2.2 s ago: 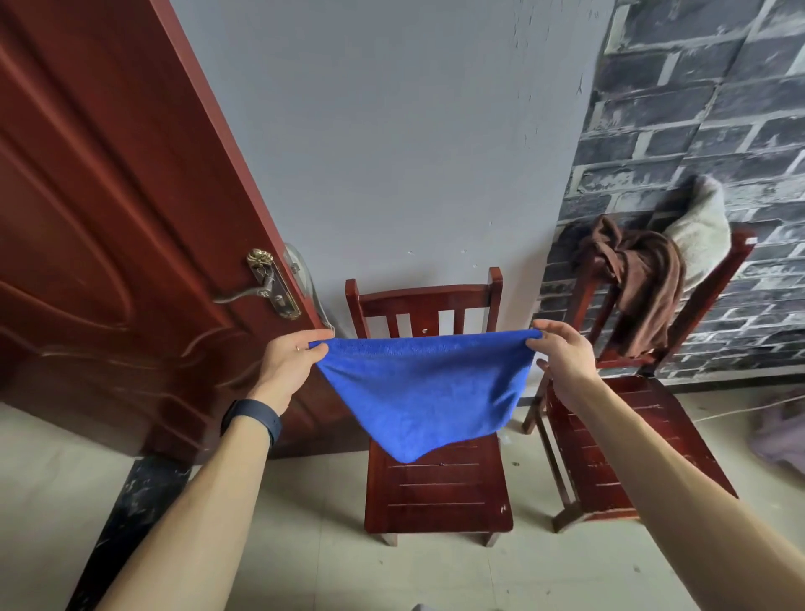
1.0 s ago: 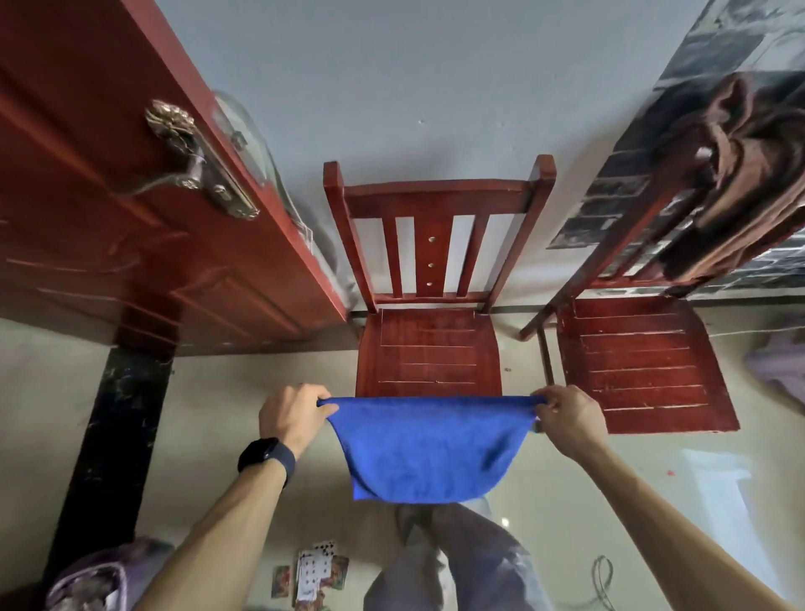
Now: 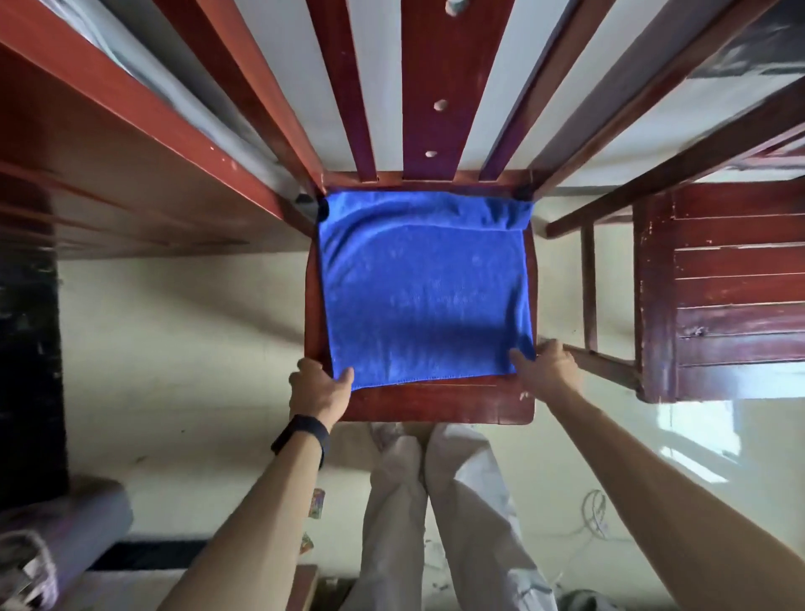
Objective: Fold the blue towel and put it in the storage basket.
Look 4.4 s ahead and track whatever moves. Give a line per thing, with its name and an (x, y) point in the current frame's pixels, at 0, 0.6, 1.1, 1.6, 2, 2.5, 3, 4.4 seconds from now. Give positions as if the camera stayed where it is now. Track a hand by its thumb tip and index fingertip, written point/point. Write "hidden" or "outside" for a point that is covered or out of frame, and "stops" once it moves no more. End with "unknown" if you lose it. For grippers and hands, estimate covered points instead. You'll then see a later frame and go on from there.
blue towel: (425, 290) (424, 291) (425, 290) (432, 297) (449, 452) hidden (374, 599) (426, 382)
left hand: (350, 369)/(322, 373) (327, 378)/(319, 385) (339, 385)/(330, 384) (315, 379)/(301, 374) (168, 414)/(187, 364) unknown
right hand: (513, 351)/(536, 356) (525, 378)/(532, 383) (512, 368)/(524, 369) (555, 365)/(569, 370) (799, 389)/(766, 368) unknown

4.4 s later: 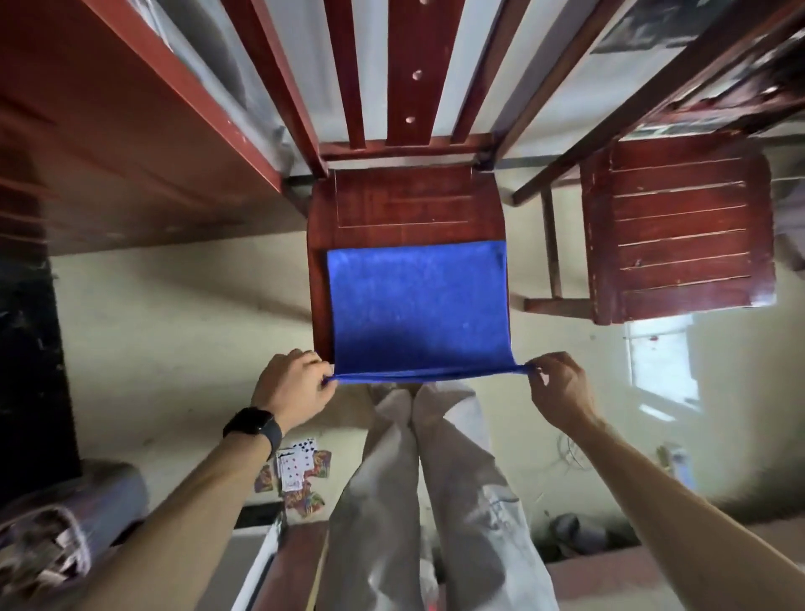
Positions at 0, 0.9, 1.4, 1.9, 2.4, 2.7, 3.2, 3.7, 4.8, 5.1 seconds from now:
blue towel: (420, 312) (418, 289) (418, 290) (420, 286) (419, 286) (418, 283) (407, 260) (406, 261) (414, 275) (414, 276)
left hand: (331, 380)/(324, 385) (327, 250)/(327, 260) (326, 248)/(324, 261) (329, 238)/(321, 251) (398, 289)/(388, 259) (390, 279)/(376, 246) (417, 220)/(425, 180) (397, 337)/(389, 344) (380, 270)/(372, 283) (368, 242)/(366, 265)
right hand: (539, 380)/(530, 373) (509, 245)/(507, 252) (508, 243)/(507, 251) (508, 243)/(509, 253) (443, 281)/(450, 255) (454, 269)/(472, 241) (445, 337)/(467, 310) (460, 321)/(470, 320) (458, 257)/(458, 265) (455, 236)/(456, 249)

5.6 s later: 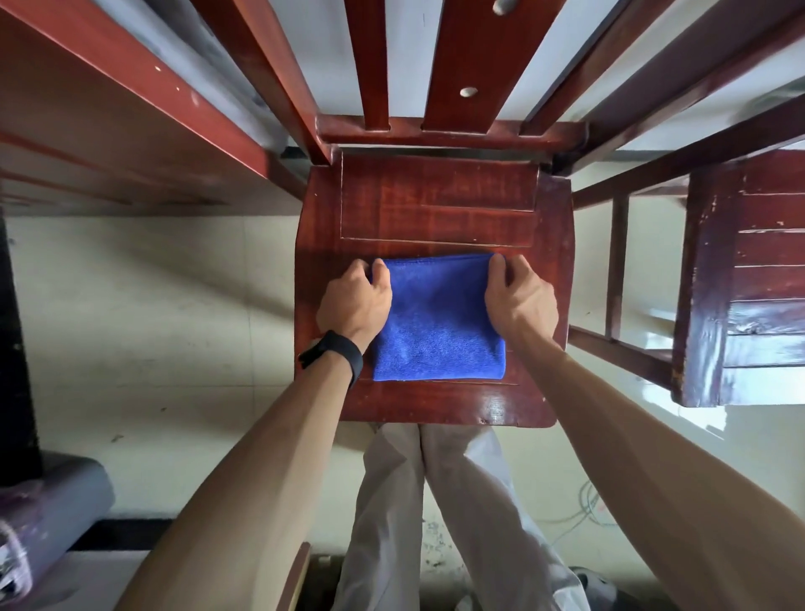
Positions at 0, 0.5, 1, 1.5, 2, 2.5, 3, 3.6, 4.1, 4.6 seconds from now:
blue towel: (438, 317) (443, 318) (437, 317) (440, 319) (497, 364) hidden hidden hidden hidden hidden
left hand: (376, 259)/(370, 284) (395, 304)/(385, 275) (395, 315)/(369, 276) (391, 310)/(385, 314) (403, 341)/(414, 320) unknown
right hand: (504, 255)/(506, 281) (515, 270)/(523, 277) (482, 302)/(516, 272) (479, 306)/(491, 297) (576, 365)/(553, 334) unknown

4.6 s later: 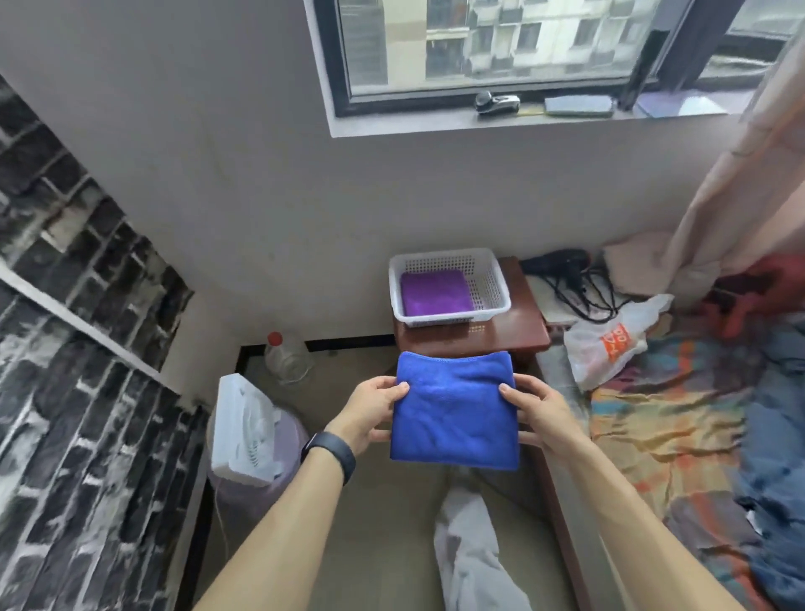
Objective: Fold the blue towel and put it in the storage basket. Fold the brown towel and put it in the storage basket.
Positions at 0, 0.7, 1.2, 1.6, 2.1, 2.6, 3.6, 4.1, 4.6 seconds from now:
blue towel: (455, 411) (448, 279) (438, 280) (437, 279) (435, 276) (435, 287) (428, 276) hidden hidden
left hand: (408, 384)/(412, 384) (417, 274)/(416, 282) (410, 276)/(406, 284) (409, 278)/(406, 282) (431, 278)/(426, 268) (434, 295)/(424, 278) (401, 295)/(385, 274) (312, 592)/outside outside
right hand: (498, 385)/(497, 377) (472, 267)/(472, 266) (462, 273)/(462, 274) (459, 278)/(456, 272) (458, 270)/(465, 268) (446, 287)/(450, 273) (435, 286)/(431, 275) (315, 469)/(308, 477) outside

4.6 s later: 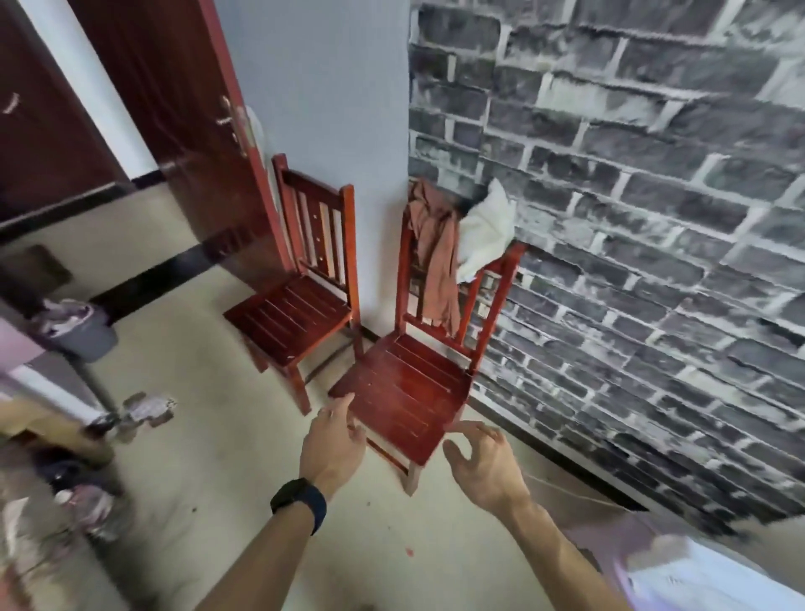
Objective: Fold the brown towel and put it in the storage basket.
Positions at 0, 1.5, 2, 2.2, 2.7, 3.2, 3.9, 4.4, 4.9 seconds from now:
brown towel: (435, 252) (430, 232) (418, 194) (395, 208) (324, 265) (265, 243) (258, 238) (262, 222) (267, 193)
left hand: (361, 424)/(352, 391) (401, 227)/(415, 201) (409, 186)/(414, 158) (391, 191)/(397, 194) (326, 209)/(327, 216) (247, 208)/(257, 218) (252, 177)/(262, 196) (244, 158)/(252, 165) (228, 136)/(240, 148)
right hand: (449, 441)/(442, 430) (437, 217)/(448, 218) (432, 146)/(432, 152) (412, 157)/(405, 164) (337, 206)/(335, 208) (280, 212)/(280, 209) (271, 261)/(267, 267) (316, 236)/(308, 237) (327, 183)/(326, 176)

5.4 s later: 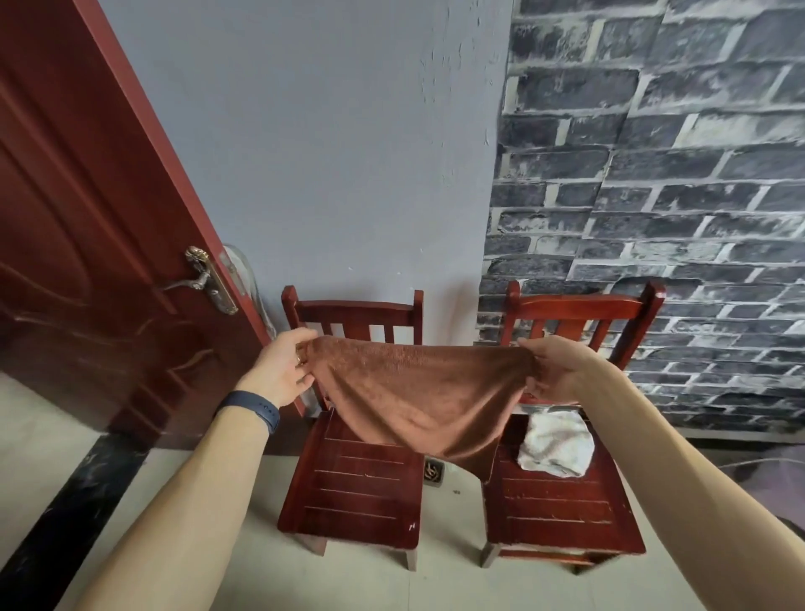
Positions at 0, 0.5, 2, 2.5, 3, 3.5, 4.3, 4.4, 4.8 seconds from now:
brown towel: (421, 394) (404, 396) (347, 467) (356, 457) (358, 459) (358, 466) stops
left hand: (319, 338)/(320, 337) (307, 348)/(306, 329) (294, 428)/(294, 433) (314, 459)/(305, 453) (291, 494)/(288, 509) (302, 522)/(303, 526) (292, 516)/(287, 516) (293, 520)/(290, 519) (293, 523)/(296, 524)
right hand: (512, 345)/(513, 356) (515, 339)/(510, 320) (413, 431)/(415, 432) (403, 468)/(418, 469) (412, 515)/(416, 526) (407, 526)/(413, 533) (400, 533)/(403, 534) (403, 533)/(405, 534) (402, 524)/(405, 533)

